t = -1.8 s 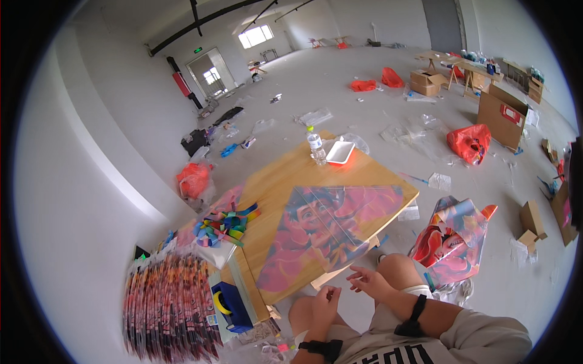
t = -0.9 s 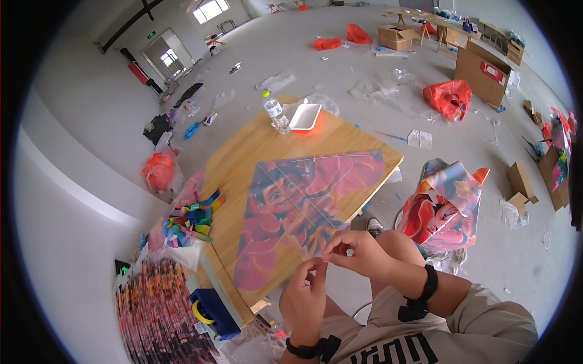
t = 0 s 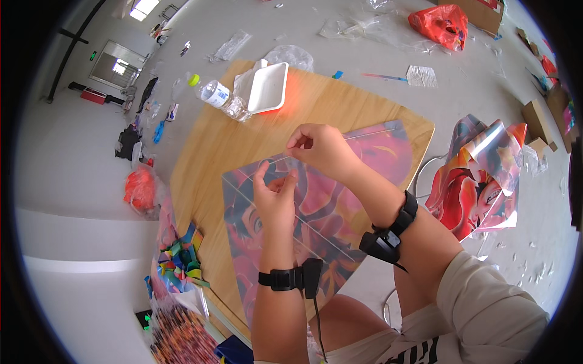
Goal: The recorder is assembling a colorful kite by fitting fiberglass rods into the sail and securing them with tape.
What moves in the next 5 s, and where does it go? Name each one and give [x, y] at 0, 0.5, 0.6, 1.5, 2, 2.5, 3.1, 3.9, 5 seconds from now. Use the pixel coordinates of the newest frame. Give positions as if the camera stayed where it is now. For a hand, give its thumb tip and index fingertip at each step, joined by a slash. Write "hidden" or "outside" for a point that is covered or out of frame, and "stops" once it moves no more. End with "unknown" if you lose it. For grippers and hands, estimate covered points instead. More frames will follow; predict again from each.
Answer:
colorful cartoon kite sail: [308, 214] [308, 214] [308, 214] [308, 214] [308, 214] [308, 214] [294, 214] [281, 204] [284, 237]
left hand: [293, 171]/[271, 165] [293, 166]/[274, 165] [293, 168]/[274, 166] [292, 169]/[274, 167] [284, 207]/[274, 201] [260, 329]/[257, 321] [359, 276]/[334, 264] [339, 252]/[306, 238] [279, 343]/[289, 342]
right hand: [294, 152]/[294, 147] [296, 153]/[297, 148] [296, 153]/[298, 149] [296, 154]/[296, 151] [293, 169]/[290, 153] [293, 179]/[292, 150] [415, 322]/[405, 316] [425, 293]/[421, 294] [401, 303]/[399, 305]

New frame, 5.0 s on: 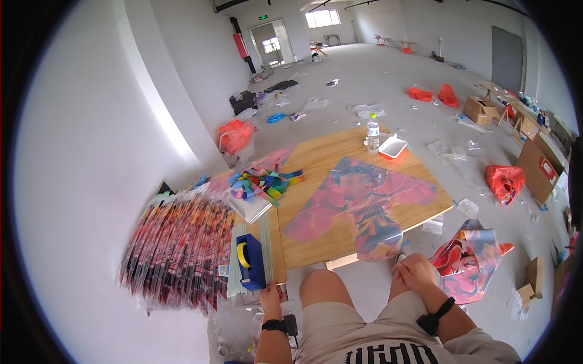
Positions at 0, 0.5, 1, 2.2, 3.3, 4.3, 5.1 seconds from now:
thin white fiberglass rod: hidden hidden [218, 239] [412, 253] [410, 245] [408, 247] [411, 237]
left hand: [273, 281]/[277, 288] [238, 293]/[240, 294] [230, 285]/[234, 288] [255, 287]/[233, 275] [275, 296]/[269, 293] [270, 294]/[268, 292] [311, 284]/[300, 275]
right hand: [399, 266]/[395, 272] [406, 265]/[401, 271] [403, 268]/[398, 272] [379, 274]/[371, 277] [377, 274]/[371, 277] [376, 275]/[370, 278] [403, 276]/[394, 287]

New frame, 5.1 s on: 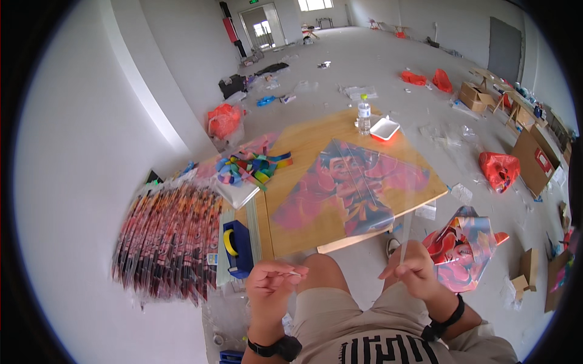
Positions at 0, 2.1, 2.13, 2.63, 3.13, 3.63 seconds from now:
thin white fiberglass rod: [407, 226] [470, 247] [467, 244] [400, 215] [394, 205] [400, 188]
small plastic rod connector: [293, 273] [360, 294] [362, 293] [365, 276] hidden hidden
left hand: [297, 276]/[286, 265] [358, 294]/[354, 289] [359, 294]/[355, 290] [364, 279]/[360, 276] [376, 260]/[373, 256] [361, 223]/[361, 221]
right hand: [397, 268]/[388, 279] [398, 279]/[387, 287] [396, 277]/[385, 288] [367, 279]/[362, 265] [382, 254]/[381, 248] [380, 216]/[384, 218]

